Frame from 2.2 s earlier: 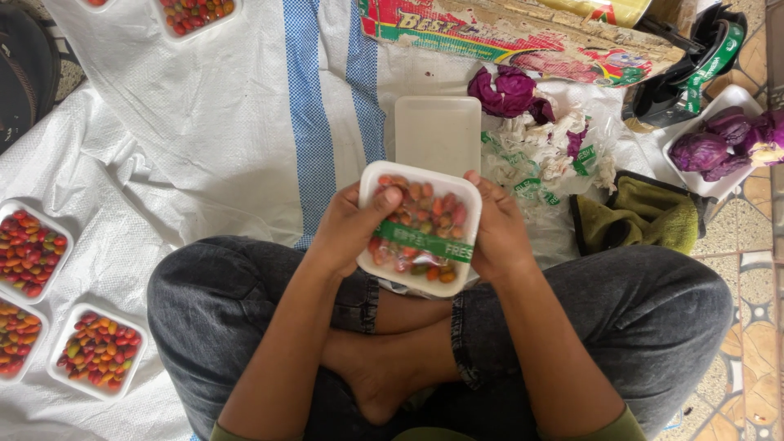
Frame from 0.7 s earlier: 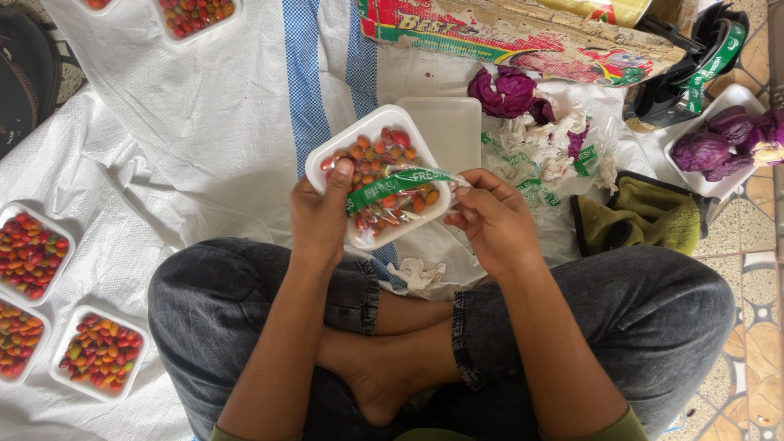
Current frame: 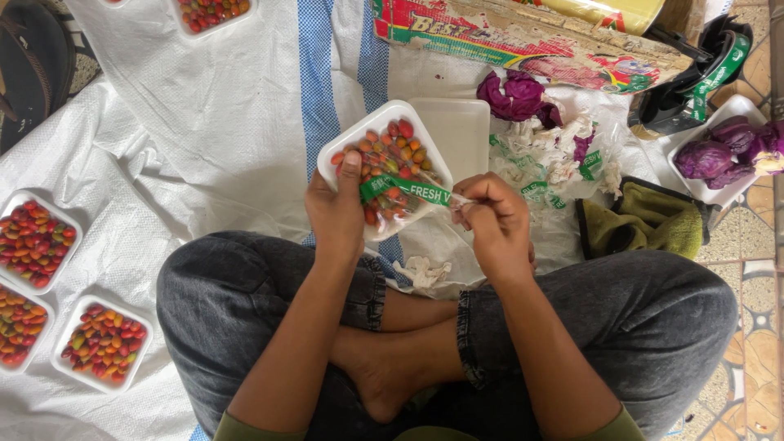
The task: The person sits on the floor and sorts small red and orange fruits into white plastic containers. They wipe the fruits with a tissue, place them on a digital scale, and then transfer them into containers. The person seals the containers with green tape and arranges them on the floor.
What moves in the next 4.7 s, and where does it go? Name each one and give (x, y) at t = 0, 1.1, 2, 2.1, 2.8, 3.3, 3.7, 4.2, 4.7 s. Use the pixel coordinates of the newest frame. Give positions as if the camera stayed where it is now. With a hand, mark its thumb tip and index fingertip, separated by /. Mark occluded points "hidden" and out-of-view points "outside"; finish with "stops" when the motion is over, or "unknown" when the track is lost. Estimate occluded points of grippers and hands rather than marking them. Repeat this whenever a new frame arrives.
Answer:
square white foam tray: (385, 169) (421, 197) (461, 169) (483, 155) (502, 130) (500, 117) (561, 104) (457, 148) (357, 187)
clear plastic wrap with green tape: (410, 194) (394, 213) (352, 186) (351, 183) (347, 181) (394, 193) (481, 181) (604, 165) (604, 165)
bunch of small red and orange fruits: (388, 169) (425, 200) (458, 173) (478, 158) (453, 160) stops
left hand: (362, 146)/(360, 157) (397, 168)/(368, 141) (316, 153)/(327, 171) (316, 146)/(328, 172) (320, 148)/(328, 168) (399, 168)/(400, 165) (483, 152)/(485, 148) (387, 110)/(453, 107) (334, 179)/(336, 172)
right hand: (466, 206)/(463, 208) (452, 174)/(436, 182) (501, 164)/(492, 161) (529, 164)/(522, 155) (517, 182)/(540, 139) (510, 176)/(548, 137) (563, 180)/(608, 136) (516, 177)/(520, 137) (425, 281)/(412, 257)

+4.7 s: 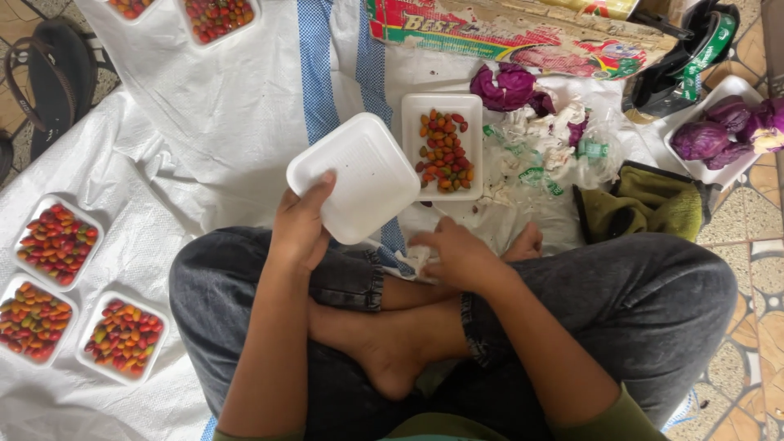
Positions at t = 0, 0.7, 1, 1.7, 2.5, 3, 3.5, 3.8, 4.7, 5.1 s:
square white foam tray: (354, 178) (403, 205) (403, 205) (398, 210) (399, 213) (420, 234) (422, 236) (405, 213) (386, 200) (390, 202)
crumpled white tissue: (420, 258) (443, 186) (435, 192) (422, 206) (404, 293) (402, 225) (415, 206) (410, 300) (432, 257) (411, 203)
left hand: (331, 169)/(334, 165) (395, 219)/(400, 173) (368, 183)/(412, 158) (346, 185)/(418, 166) (350, 195)/(414, 152) (377, 202)/(440, 203) (390, 203)/(444, 217) (369, 185)/(436, 186) (350, 196)/(387, 135) (371, 212)/(390, 137)
right hand: (424, 270)/(411, 248) (445, 201)/(453, 174) (435, 197)/(436, 168) (422, 205)/(425, 179) (397, 296)/(393, 297) (403, 227)/(402, 220) (414, 202)/(408, 200) (401, 279)/(398, 290) (426, 257)/(409, 267) (406, 223)/(392, 223)

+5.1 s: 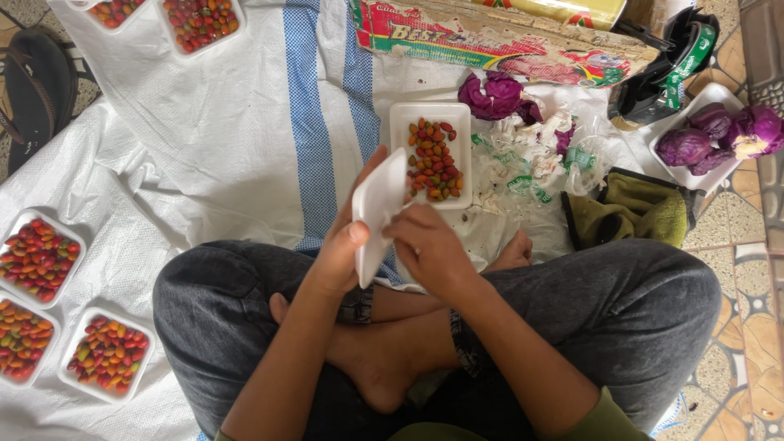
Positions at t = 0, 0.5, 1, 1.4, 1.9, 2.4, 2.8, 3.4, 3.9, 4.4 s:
square white foam tray: (380, 216) (404, 230) (370, 209) (409, 230) (395, 218) (393, 212) (409, 225) (392, 214) (425, 199) (387, 178)
crumpled white tissue: (402, 214) (419, 206) (406, 226) (416, 190) (381, 269) (377, 252) (406, 203) (407, 239) (395, 258) (382, 277)
left hand: (360, 228)/(379, 148) (397, 246)/(411, 161) (323, 185)/(396, 149) (372, 204)/(433, 192) (362, 216)/(395, 156) (354, 206)/(394, 153) (371, 196)/(427, 175) (380, 212)/(389, 151) (454, 241)/(421, 159) (352, 168)/(355, 152)
right hand: (397, 235)/(384, 235) (420, 205)/(417, 194) (412, 241)/(407, 228) (421, 194)/(413, 191) (388, 261)/(375, 268) (384, 255)/(373, 253) (413, 208)/(401, 202) (409, 243)/(404, 240) (409, 231)/(410, 216) (376, 282)/(374, 274)

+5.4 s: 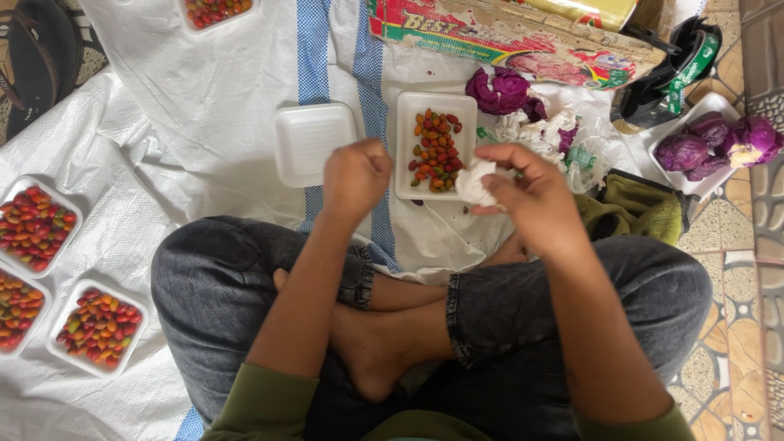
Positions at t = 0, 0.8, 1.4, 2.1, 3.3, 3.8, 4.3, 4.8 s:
crumpled white tissue: (479, 183) (481, 167) (457, 160) (481, 172) (470, 172) (470, 171) (465, 167) (462, 166)
small dark red fruit: hidden (442, 161) (451, 163) (463, 167) (463, 165) (465, 166) (460, 168) (456, 164)
left hand: (385, 156)/(379, 173) (446, 170)/(448, 151) (446, 168)/(451, 154) (463, 170)/(467, 156) (462, 168)/(463, 154) (464, 168)/(465, 156) (465, 173)/(459, 159) (456, 166)/(453, 156)
right hand: (486, 182)/(479, 149) (487, 166)/(481, 148) (466, 177)/(458, 152) (470, 176)/(477, 166) (475, 167)/(473, 156) (474, 165)/(472, 156) (469, 164)/(466, 157) (469, 161)/(466, 154)

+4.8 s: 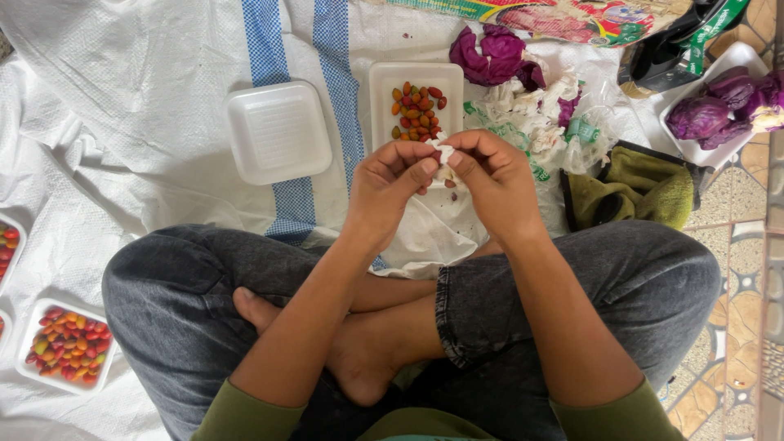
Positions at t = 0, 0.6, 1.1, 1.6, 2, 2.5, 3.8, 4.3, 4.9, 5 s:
crumpled white tissue: (442, 158) (445, 156) (446, 155) (449, 156) (451, 156) (448, 152) (455, 154) (454, 156) (437, 173) (434, 180)
small dark red fruit: (435, 157) (439, 158) (439, 158) (439, 160) (442, 158) (442, 159) (440, 156) (447, 166) (425, 142) (429, 145)
left hand: (435, 160)/(432, 146) (449, 170)/(439, 145) (447, 165)/(439, 144) (441, 168)/(437, 151) (443, 164)/(435, 151) (444, 163)/(440, 152) (448, 163)/(442, 142) (448, 169)/(450, 156) (432, 151)/(423, 127) (433, 154)/(427, 128)
right hand: (450, 152)/(446, 144) (450, 155)/(449, 144) (451, 151)/(450, 141) (453, 152)/(454, 142) (455, 149)/(458, 140) (455, 151)/(457, 141) (457, 148)/(459, 139) (455, 154)/(454, 149) (436, 173)/(435, 160) (433, 177)/(431, 166)

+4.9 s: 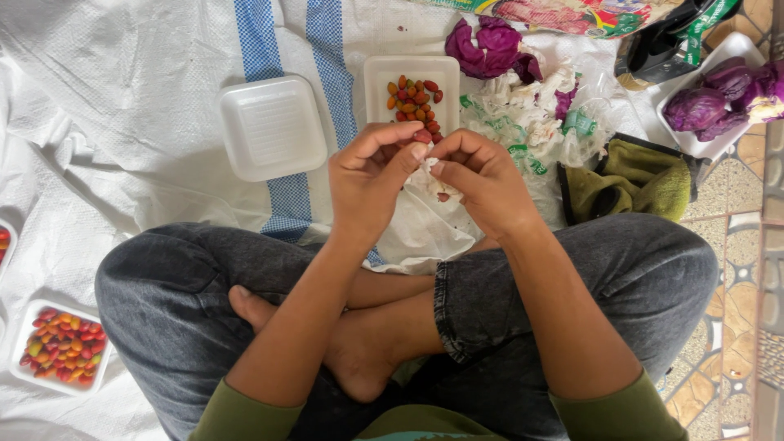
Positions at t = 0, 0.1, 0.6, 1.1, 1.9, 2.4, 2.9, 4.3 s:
crumpled white tissue: (434, 168) (431, 174) (427, 177) (475, 138) (464, 138) (461, 138) (450, 143) (447, 144)
small dark red fruit: (421, 136) (425, 138) (365, 109) (333, 113) (295, 118) stops
small orange-red fruit: hidden hidden hidden hidden hidden hidden (423, 137) (440, 154)
left hand: (429, 145)/(420, 120) (429, 147)/(423, 121) (366, 114)/(365, 104) (263, 135)/(264, 130) (402, 156)/(400, 147) (406, 157)/(405, 150) (419, 134)/(423, 123) (449, 154)/(447, 131)
right hand: (433, 167)/(431, 154) (430, 171)/(428, 160) (428, 169)/(425, 168) (488, 128)/(490, 118) (474, 130)/(474, 122) (472, 132)/(472, 123) (459, 140)/(458, 129) (448, 139)/(448, 134)

